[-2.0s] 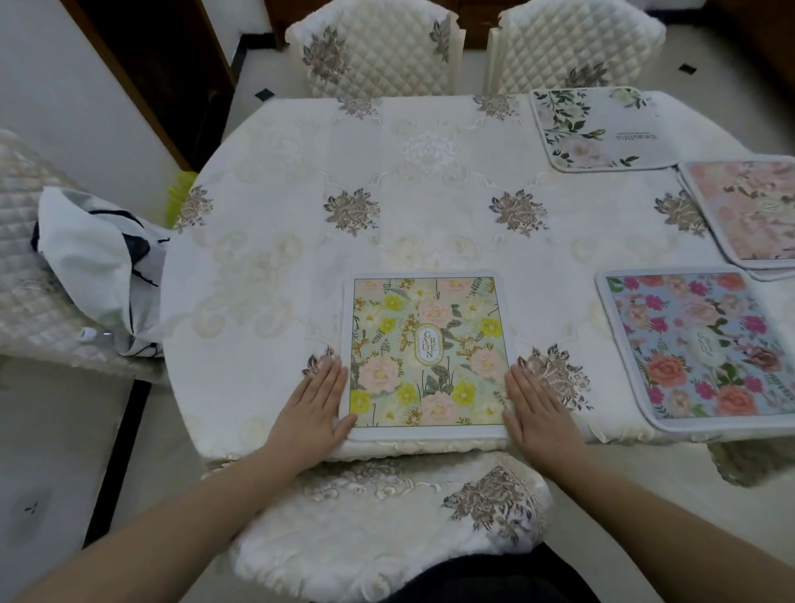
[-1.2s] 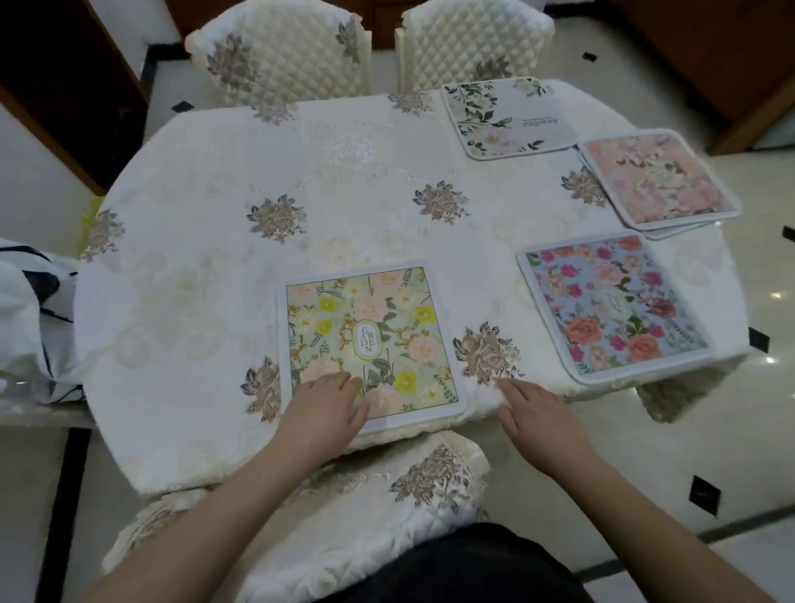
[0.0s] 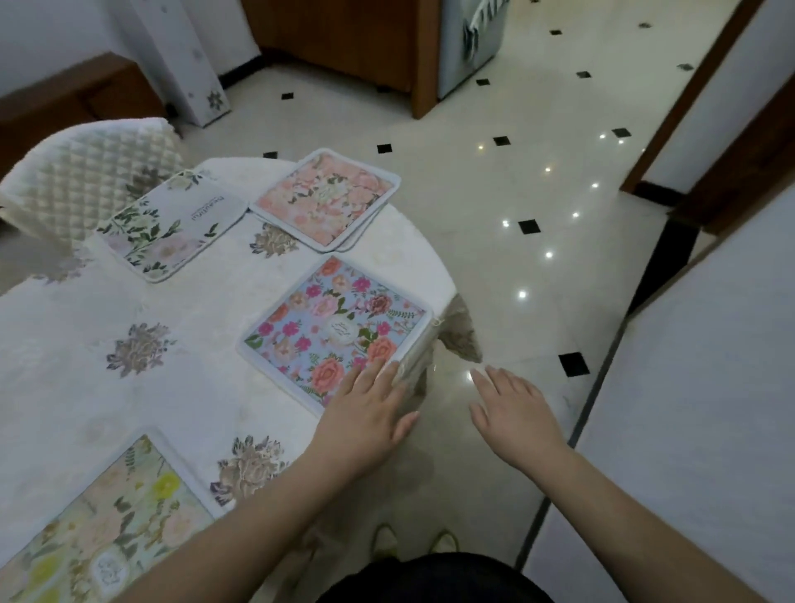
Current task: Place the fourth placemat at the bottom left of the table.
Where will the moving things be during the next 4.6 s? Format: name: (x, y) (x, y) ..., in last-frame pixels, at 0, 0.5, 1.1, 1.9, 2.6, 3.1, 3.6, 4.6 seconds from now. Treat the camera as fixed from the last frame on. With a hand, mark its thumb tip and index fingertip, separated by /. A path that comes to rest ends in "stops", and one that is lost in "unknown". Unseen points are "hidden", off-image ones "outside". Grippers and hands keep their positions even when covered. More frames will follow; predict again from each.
left hand: (413, 414)/(395, 395) (487, 325)/(482, 303) (542, 262)/(533, 249) (572, 158)/(556, 155) (560, 90)/(545, 94) (541, 70)/(515, 79) (454, 71)/(429, 83) (374, 62)/(359, 85)
right hand: (475, 399)/(479, 378) (543, 343)/(553, 322) (592, 293)/(601, 283) (606, 183)/(603, 180) (588, 126)/(587, 127) (572, 71)/(557, 79) (476, 66)/(460, 74) (389, 55)/(380, 64)

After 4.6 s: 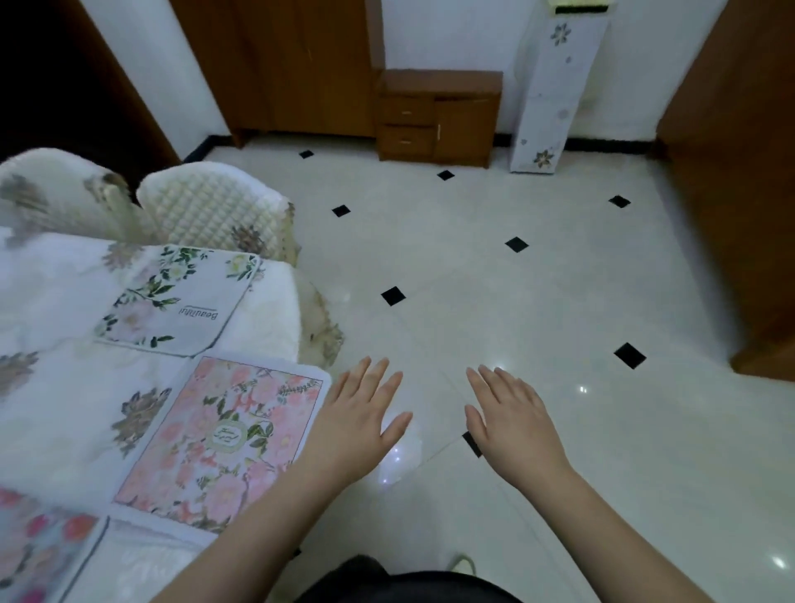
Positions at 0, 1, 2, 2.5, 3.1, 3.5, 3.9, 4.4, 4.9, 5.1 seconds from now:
pink floral placemat: (226, 440) (226, 440) (232, 435) (231, 435) (246, 440) (245, 422) (281, 386) (350, 274) (410, 198) (410, 188)
left hand: (403, 405)/(388, 389) (224, 395)/(213, 400) (223, 467)/(182, 495) (222, 487)/(170, 505) (213, 524)/(172, 535) (192, 523)/(150, 521) (234, 458)/(192, 461) (302, 310)/(274, 299) (365, 214)/(345, 200) (364, 193)/(345, 184)
right hand: (473, 408)/(477, 387) (247, 352)/(247, 337) (246, 398)/(224, 374) (261, 390)/(227, 367) (256, 371)/(231, 354) (268, 346)/(242, 324) (303, 318)/(281, 294) (382, 227)/(369, 205) (449, 170)/(442, 151) (451, 164)/(446, 145)

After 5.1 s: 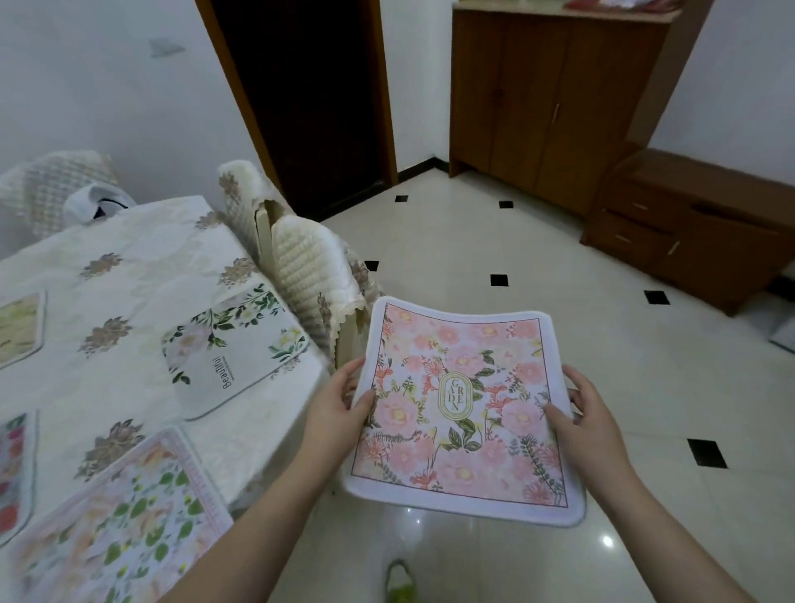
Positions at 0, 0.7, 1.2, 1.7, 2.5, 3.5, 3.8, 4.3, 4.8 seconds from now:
pink floral placemat: (456, 402) (450, 298) (483, 243) (478, 200) (424, 154) (371, 125) (336, 121) (303, 118) (278, 112)
left hand: (373, 388)/(365, 358) (386, 283)/(383, 262) (425, 234)/(425, 216) (424, 205)/(418, 189) (381, 162)/(375, 150) (340, 133)/(331, 124) (306, 132)/(296, 125) (275, 131)/(265, 125) (255, 122)/(244, 119)
right hand: (543, 402)/(557, 366) (525, 307)/(538, 280) (543, 250)/(556, 230) (530, 196)/(536, 179) (467, 147)/(468, 134) (401, 117)/(398, 109) (364, 110)/(361, 101) (328, 106)/(324, 96) (298, 103)/(293, 96)

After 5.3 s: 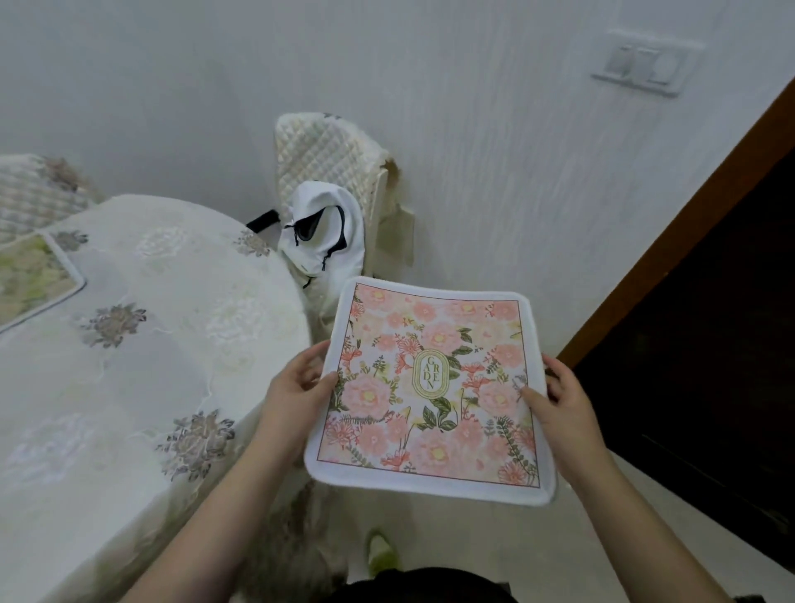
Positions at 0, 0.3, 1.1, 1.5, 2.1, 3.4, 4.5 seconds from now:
pink floral placemat: (430, 379) (390, 325) (357, 252) (298, 274) (199, 314) (108, 424) (106, 432)
left hand: (336, 371)/(335, 342) (303, 326)/(301, 302) (288, 271)/(275, 255) (227, 310)/(209, 299) (114, 370)/(94, 363) outside outside
right hand: (522, 385)/(537, 354) (470, 321)/(485, 293) (410, 234)/(408, 213) (345, 244)/(335, 227) (252, 273)/(240, 260) (169, 369)/(164, 371) (172, 368)/(185, 365)

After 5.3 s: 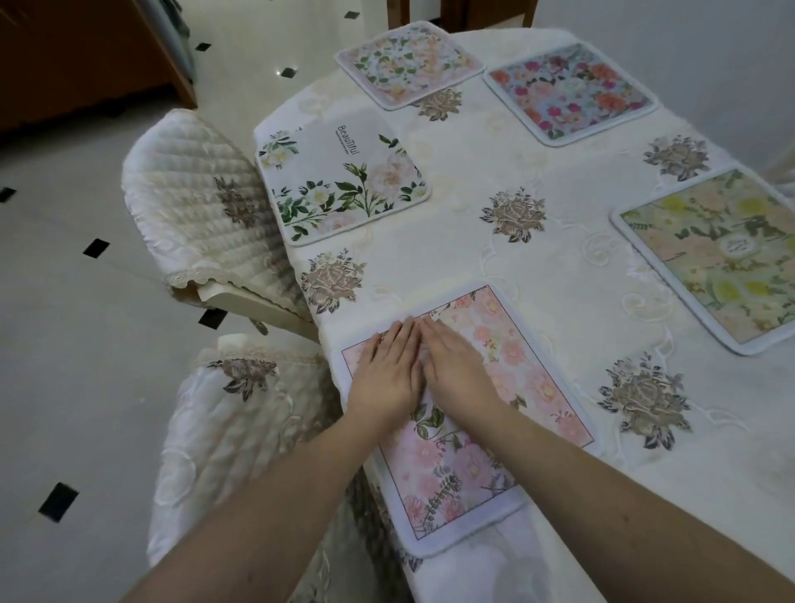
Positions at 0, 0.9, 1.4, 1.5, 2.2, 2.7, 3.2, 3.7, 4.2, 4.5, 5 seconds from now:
left hand: (418, 360)/(414, 331) (397, 362)/(371, 323) (368, 362)/(350, 333) (400, 356)/(383, 327) (399, 396)/(374, 356) (379, 402)/(353, 365) (450, 462)/(435, 413) (455, 512)/(406, 438) (428, 555)/(386, 469) (400, 540)/(366, 481) outside/(319, 601)
right hand: (426, 348)/(422, 316) (473, 323)/(486, 287) (488, 324)/(495, 294) (439, 353)/(443, 318) (491, 369)/(495, 334) (511, 384)/(523, 351) (470, 440)/(470, 401) (541, 446)/(542, 402) (598, 474)/(604, 426) (590, 522)/(599, 475) outside

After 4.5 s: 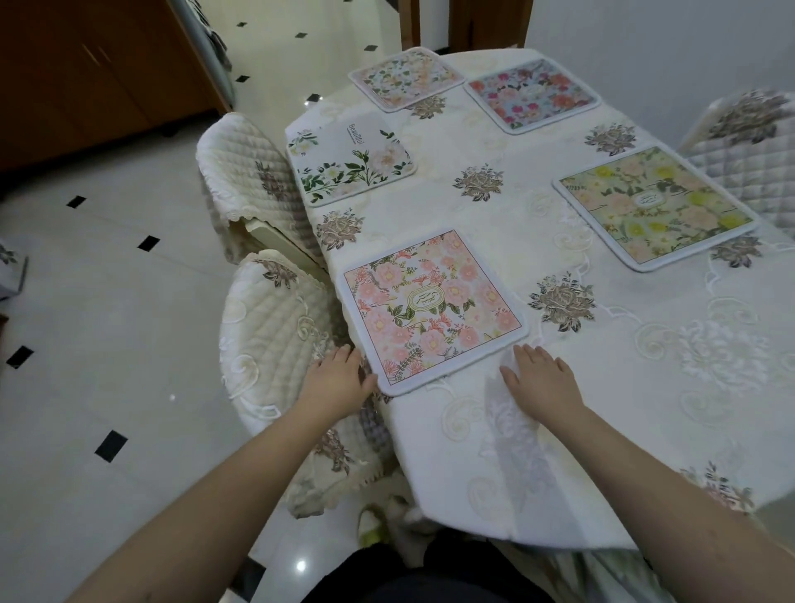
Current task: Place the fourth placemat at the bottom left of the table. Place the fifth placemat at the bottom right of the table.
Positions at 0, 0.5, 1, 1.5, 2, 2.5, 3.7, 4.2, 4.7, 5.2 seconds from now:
left hand: (375, 370)/(356, 342) (328, 406)/(319, 362) (264, 447)/(276, 392) (199, 500)/(229, 432) outside outside outside outside outside outside
right hand: (507, 365)/(520, 343) (448, 415)/(467, 389) (406, 462)/(428, 421) (352, 456)/(362, 413) (105, 483)/(131, 435) outside outside outside (3, 117)/(20, 110) (27, 58)/(41, 53)

